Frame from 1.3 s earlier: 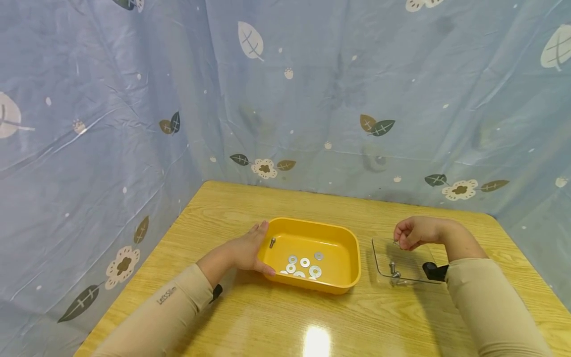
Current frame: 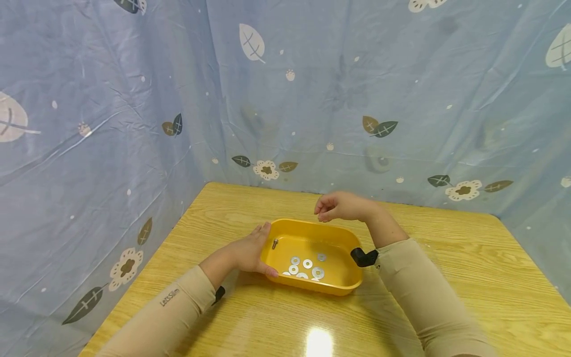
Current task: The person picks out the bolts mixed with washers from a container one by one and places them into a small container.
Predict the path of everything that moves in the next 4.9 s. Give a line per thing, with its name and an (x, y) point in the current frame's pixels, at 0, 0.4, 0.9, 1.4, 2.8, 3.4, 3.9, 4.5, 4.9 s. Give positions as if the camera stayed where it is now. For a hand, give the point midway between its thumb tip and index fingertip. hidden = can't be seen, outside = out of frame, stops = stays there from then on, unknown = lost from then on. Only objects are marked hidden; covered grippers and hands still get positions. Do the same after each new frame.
small metal bolt: (275, 244) (275, 244) (275, 244) (275, 244) hidden (277, 243) (278, 239) (300, 219) (336, 213)
right hand: (319, 219) (291, 229) (279, 246) (279, 247) (275, 250) (277, 252) (279, 245) (302, 225) (340, 220)

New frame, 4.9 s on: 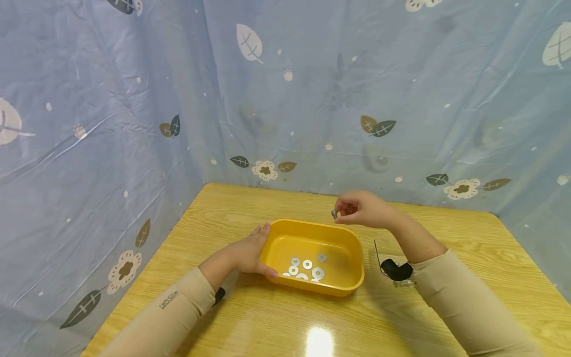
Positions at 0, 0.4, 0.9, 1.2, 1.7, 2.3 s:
small metal bolt: (335, 213) (364, 215) (388, 222) (388, 231) (386, 240) (386, 246)
right hand: (338, 221) (368, 222) (392, 229) (393, 237) (392, 247) (392, 252)

